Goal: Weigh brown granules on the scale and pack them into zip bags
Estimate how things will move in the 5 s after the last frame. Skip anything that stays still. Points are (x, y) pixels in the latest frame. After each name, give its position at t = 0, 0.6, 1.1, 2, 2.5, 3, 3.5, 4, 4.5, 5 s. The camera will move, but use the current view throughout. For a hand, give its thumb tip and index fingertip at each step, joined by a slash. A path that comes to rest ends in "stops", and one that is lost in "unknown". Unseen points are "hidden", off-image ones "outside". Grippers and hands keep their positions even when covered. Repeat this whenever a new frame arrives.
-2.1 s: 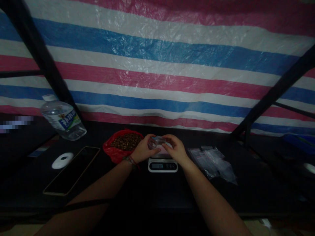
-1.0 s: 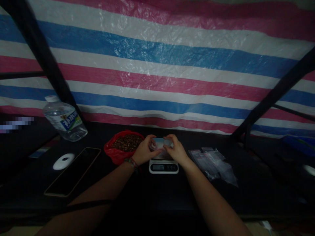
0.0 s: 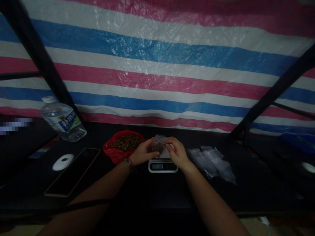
small clear zip bag with brown granules: (158, 145) (160, 150) (159, 150) (159, 153) (158, 153) (159, 152) (180, 139) (182, 143) stops
red plastic bag of brown granules: (123, 146) (123, 146) (123, 146) (123, 146) (123, 146) (123, 146) (126, 147) (133, 146) stops
left hand: (160, 154)/(160, 140) (159, 151)/(161, 148) (153, 142)/(152, 143) (159, 148)/(158, 148) (158, 148)/(158, 148) (156, 147)/(157, 145) (137, 146)/(132, 136) (135, 133)/(134, 130) (125, 131)/(125, 132) (124, 129)/(124, 130)
right hand: (167, 145)/(164, 145) (163, 145)/(162, 144) (164, 144)/(163, 144) (162, 146)/(160, 148) (161, 148)/(159, 149) (163, 147)/(161, 146) (185, 135)/(185, 135) (164, 147)/(163, 139) stops

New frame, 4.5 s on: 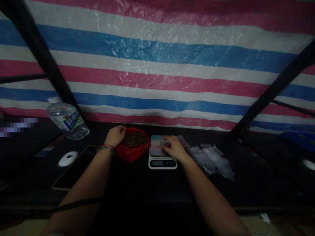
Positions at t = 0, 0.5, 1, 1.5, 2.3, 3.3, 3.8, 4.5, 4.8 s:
small clear measuring cup: (164, 143) (165, 142) (165, 141) (145, 137) (133, 137) (137, 136) (133, 136) (136, 135) (138, 135)
left hand: (126, 129)/(126, 131) (125, 128)/(126, 129) (125, 127)/(130, 130) (124, 129)/(131, 129) stops
right hand: (164, 146)/(162, 138) (165, 146)/(163, 137) (163, 144)/(160, 135) (148, 140)/(144, 137) (134, 142)/(133, 137) (138, 141)/(137, 136) (132, 137)/(132, 138) (134, 139)/(133, 132) (136, 140)/(136, 133)

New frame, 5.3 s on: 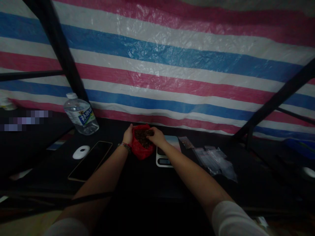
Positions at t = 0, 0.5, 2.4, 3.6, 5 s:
small clear measuring cup: (149, 133) (162, 134) (169, 140) stops
left hand: (132, 124)/(139, 126) (140, 128)/(140, 127) (144, 137)/(145, 135) (142, 139)/(140, 136) unknown
right hand: (147, 138)/(148, 132) (161, 138)/(162, 132) (184, 138)/(181, 136) (183, 138)/(180, 138) (182, 139)/(179, 138)

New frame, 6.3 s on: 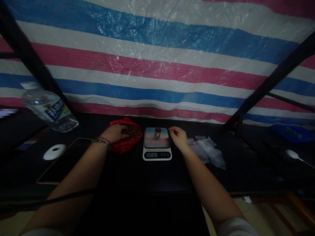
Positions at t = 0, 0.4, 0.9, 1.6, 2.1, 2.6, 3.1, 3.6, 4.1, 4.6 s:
left hand: (129, 135)/(129, 131) (127, 136)/(128, 133) (122, 132)/(124, 133) (156, 137)/(155, 128) (140, 127)/(141, 126) (132, 135)/(129, 130) (130, 135)/(129, 134) (126, 132)/(127, 132) (126, 129)/(129, 128) (153, 141)/(156, 141)

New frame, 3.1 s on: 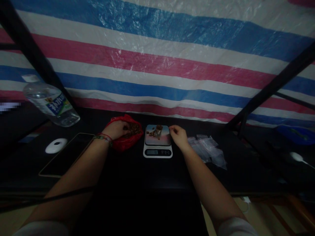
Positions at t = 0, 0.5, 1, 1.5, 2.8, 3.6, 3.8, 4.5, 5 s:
left hand: (130, 131)/(130, 130) (127, 129)/(128, 129) (127, 125)/(130, 125) (153, 139)/(157, 139) (148, 130)/(153, 128) (134, 125)/(138, 124) (136, 126)/(139, 126) (152, 136)/(153, 136) (152, 136)/(152, 136)

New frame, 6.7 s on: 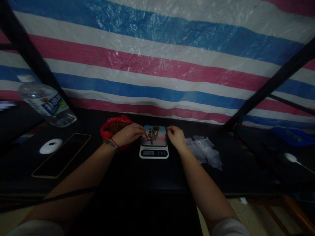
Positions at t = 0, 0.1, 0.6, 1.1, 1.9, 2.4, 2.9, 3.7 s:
empty clear zip bag: hidden hidden hidden hidden hidden hidden (193, 139) (145, 136)
left hand: (142, 133)/(146, 134) (146, 135)/(149, 137) (147, 135)/(149, 137) (141, 125)/(143, 126) (118, 125)/(120, 125) (125, 126)/(131, 126) (126, 125)/(131, 126) (141, 148)/(149, 126)
right hand: (169, 130)/(166, 129) (169, 130)/(166, 129) (169, 130)/(166, 129) (169, 130)/(166, 130) (174, 127)/(171, 126) (184, 141)/(186, 137) (192, 133)/(192, 134) (148, 138)/(147, 139)

